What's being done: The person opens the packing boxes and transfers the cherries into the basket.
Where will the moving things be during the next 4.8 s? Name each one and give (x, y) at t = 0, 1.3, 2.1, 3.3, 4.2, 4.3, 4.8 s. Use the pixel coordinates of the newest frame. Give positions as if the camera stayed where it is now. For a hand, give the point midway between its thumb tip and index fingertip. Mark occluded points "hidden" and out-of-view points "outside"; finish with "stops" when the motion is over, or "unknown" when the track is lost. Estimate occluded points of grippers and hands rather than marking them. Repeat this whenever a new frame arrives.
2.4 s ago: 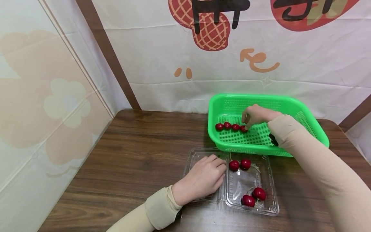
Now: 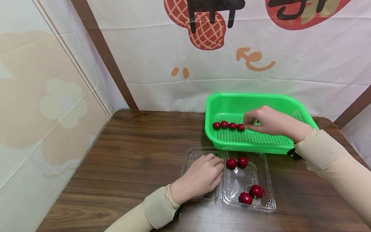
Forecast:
right hand: (238, 129) (239, 153) (236, 168) (238, 194) (239, 197) (240, 196) (241, 190)

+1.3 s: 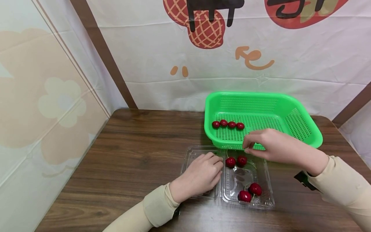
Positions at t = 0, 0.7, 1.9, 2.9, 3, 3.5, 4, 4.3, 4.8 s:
red cherry: (255, 189) (255, 189) (255, 189) (254, 190) (254, 189) (253, 184) (251, 181) (253, 182) (252, 183)
right hand: (238, 151) (236, 167) (237, 192) (238, 195) (239, 194) (240, 188) (237, 183) (236, 184) (244, 185)

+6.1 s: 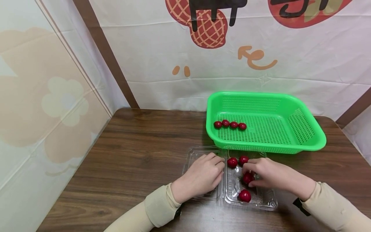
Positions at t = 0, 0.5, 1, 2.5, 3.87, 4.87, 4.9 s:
red cherry: (248, 178) (249, 175) (252, 172) (257, 166) (263, 144) (262, 130) (262, 129)
right hand: (238, 180) (238, 177) (242, 176) (247, 169) (253, 149) (253, 134) (253, 133)

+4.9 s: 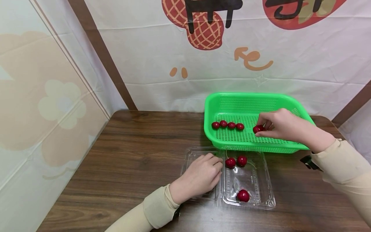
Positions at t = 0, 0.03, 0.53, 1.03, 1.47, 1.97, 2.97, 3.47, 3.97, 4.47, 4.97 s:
red cherry: (259, 130) (258, 129) (256, 122) (254, 119) (252, 117) (252, 115) (250, 115) (247, 118) (247, 121) (248, 123) (247, 124)
right hand: (251, 134) (250, 134) (248, 127) (247, 122) (245, 120) (244, 118) (241, 118) (240, 120) (241, 122) (241, 124) (240, 126)

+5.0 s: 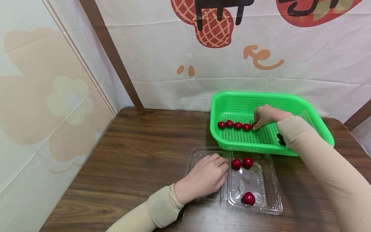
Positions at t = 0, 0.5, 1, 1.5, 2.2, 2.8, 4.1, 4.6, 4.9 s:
right hand: (247, 126) (247, 127) (247, 126) (247, 124) (248, 118) (248, 118) (251, 142) (246, 154) (244, 161)

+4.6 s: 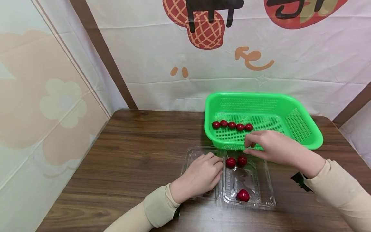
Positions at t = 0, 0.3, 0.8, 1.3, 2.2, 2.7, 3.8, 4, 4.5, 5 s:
red cherry: (243, 195) (243, 195) (243, 195) (243, 195) (243, 195) (242, 196) (245, 190) (246, 185) (248, 177) (251, 170)
right hand: (239, 152) (237, 159) (238, 169) (236, 180) (240, 197) (237, 196) (238, 190) (239, 185) (242, 179) (245, 173)

